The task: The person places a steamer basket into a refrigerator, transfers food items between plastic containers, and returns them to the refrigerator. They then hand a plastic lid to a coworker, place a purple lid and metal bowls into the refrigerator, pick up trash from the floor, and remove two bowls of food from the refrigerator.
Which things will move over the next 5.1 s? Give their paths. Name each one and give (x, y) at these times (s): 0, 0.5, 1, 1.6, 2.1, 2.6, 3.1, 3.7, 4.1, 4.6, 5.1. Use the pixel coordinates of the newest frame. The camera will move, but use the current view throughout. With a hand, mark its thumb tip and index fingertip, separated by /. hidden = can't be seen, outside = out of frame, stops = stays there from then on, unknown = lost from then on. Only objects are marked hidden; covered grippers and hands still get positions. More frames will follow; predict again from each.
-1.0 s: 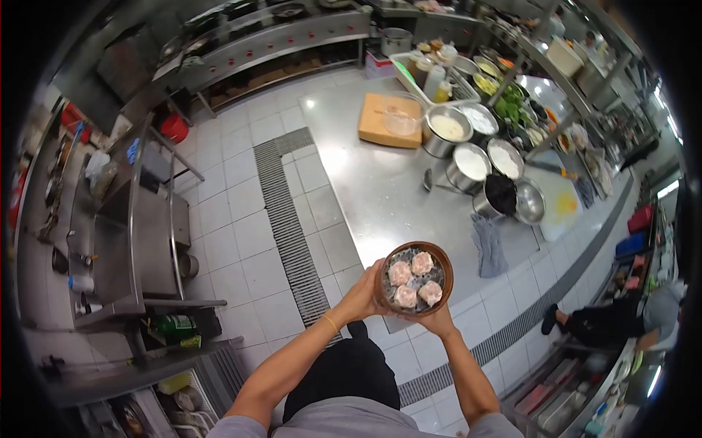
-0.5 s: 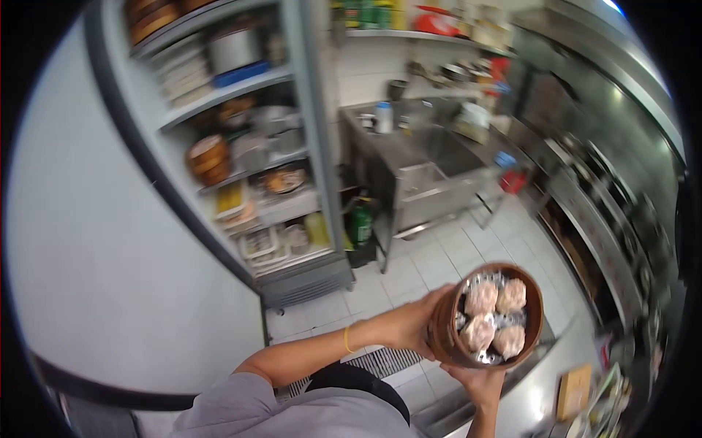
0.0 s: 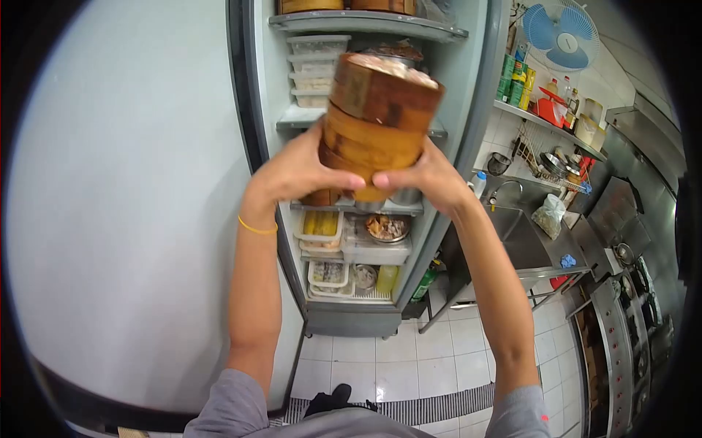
stack of bamboo steamer baskets: (378, 126) (313, 82) (314, 90) stops
small plastic bag of greenish food: hidden hidden hidden (349, 282) (374, 317) (405, 357) outside outside outside stops
left hand: (364, 189)/(346, 118) (308, 106)/(287, 87) (332, 267)/(329, 256) (323, 275)/(323, 279) (313, 280)/(318, 282) (316, 312)/(320, 314) (361, 399)/(358, 400) (376, 390)/(375, 386) (372, 370)/(375, 366) outside unknown
right hand: (381, 181)/(385, 130) (314, 106)/(317, 88) (357, 154)/(382, 120) (388, 378)/(394, 374) (342, 281)/(347, 274) (415, 360)/(409, 351) outside unknown

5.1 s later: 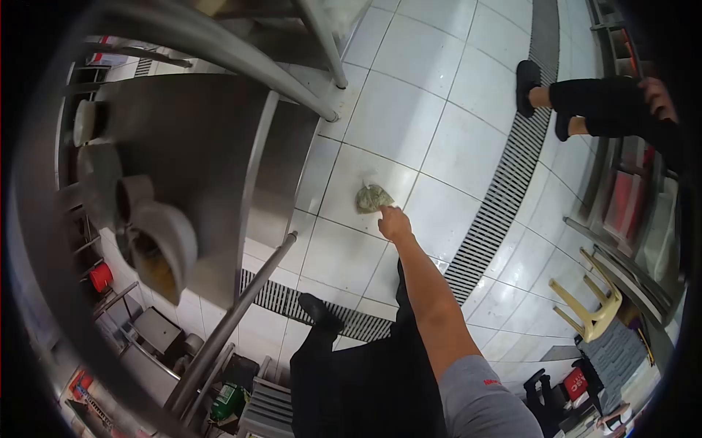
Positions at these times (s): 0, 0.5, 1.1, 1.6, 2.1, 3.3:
small plastic bag of greenish food: (372, 198) (380, 216) (426, 400) (125, 365) hidden hidden
right hand: (381, 219)/(380, 210) (386, 219)/(386, 215) outside/(405, 409) (120, 417)/(110, 389) unknown

